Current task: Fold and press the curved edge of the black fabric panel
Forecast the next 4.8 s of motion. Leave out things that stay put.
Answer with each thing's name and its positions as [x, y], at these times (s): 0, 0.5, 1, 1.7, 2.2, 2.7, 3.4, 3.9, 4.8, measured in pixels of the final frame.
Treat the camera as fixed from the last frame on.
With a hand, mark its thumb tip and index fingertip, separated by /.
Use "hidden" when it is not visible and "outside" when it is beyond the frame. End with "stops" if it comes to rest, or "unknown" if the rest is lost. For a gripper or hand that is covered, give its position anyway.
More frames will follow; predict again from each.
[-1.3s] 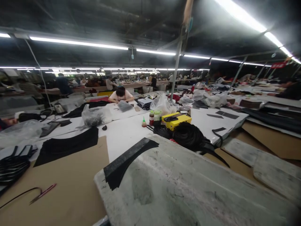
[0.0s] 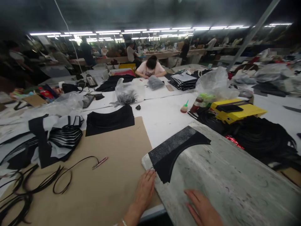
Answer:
curved black fabric panel: [175, 153] [175, 153] [175, 153] [175, 153] [175, 153] [177, 150] [177, 149] [178, 149] [181, 145]
left hand: [152, 182]/[158, 174] [147, 172]/[152, 166] [156, 170]/[162, 163] [158, 166]/[163, 161] [157, 168]/[162, 163] [155, 170]/[161, 164] [154, 169]/[159, 164] [156, 169]/[161, 161] [161, 160]/[164, 156]
right hand: [182, 194]/[177, 185] [163, 170]/[159, 164] [173, 165]/[165, 159] [173, 160]/[171, 156] [171, 160]/[174, 160] [167, 157]/[170, 155] [165, 160]/[164, 161] [164, 154]/[166, 159] [173, 139]/[175, 144]

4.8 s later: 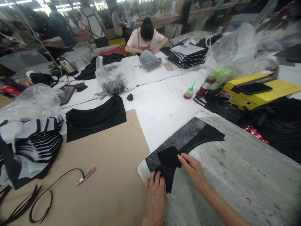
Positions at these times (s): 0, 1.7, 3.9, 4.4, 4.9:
curved black fabric panel: [187, 148] outside hidden outside outside
thin black tape strip: [45, 191] [45, 191] [45, 191] [45, 191] [12, 209]
left hand: [160, 185]/[165, 177] [198, 155]/[199, 147] unknown

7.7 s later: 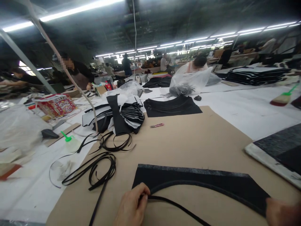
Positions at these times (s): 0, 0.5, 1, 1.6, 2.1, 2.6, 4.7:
thin black tape strip: [181, 208] outside stops
left hand: [146, 196]/[150, 199] outside outside outside unknown

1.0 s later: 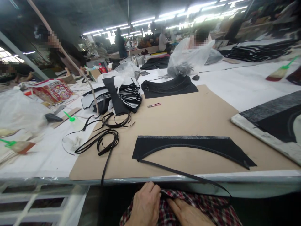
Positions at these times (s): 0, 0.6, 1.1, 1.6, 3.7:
right hand: [183, 219]/[168, 202] [169, 202]/[164, 205] unknown

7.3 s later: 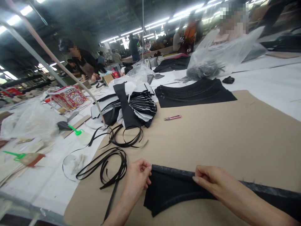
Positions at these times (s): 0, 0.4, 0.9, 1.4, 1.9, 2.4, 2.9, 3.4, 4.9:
left hand: [153, 166]/[151, 170] [151, 163]/[151, 166] [151, 161]/[152, 164] [153, 159]/[152, 163] [152, 157]/[151, 164] [153, 158]/[153, 164] [153, 159]/[154, 164] [152, 159]/[154, 164] [155, 159]/[156, 164]
right hand: [195, 176]/[202, 186] [191, 167]/[197, 177] [191, 165]/[195, 174] [189, 163]/[194, 172] [186, 165]/[191, 174] [189, 164]/[195, 174] [190, 164]/[195, 173] [190, 164]/[195, 173] [193, 162]/[195, 169]

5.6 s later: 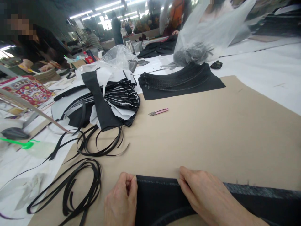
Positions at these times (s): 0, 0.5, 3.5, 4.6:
thin black tape strip: [177, 183] [178, 185] [253, 195] [261, 191]
left hand: [131, 179]/[134, 185] [130, 177]/[127, 177] [216, 202]/[228, 188] unknown
right hand: [181, 177]/[183, 187] [184, 180]/[183, 186] [272, 193]/[282, 199] [280, 186]/[289, 198]

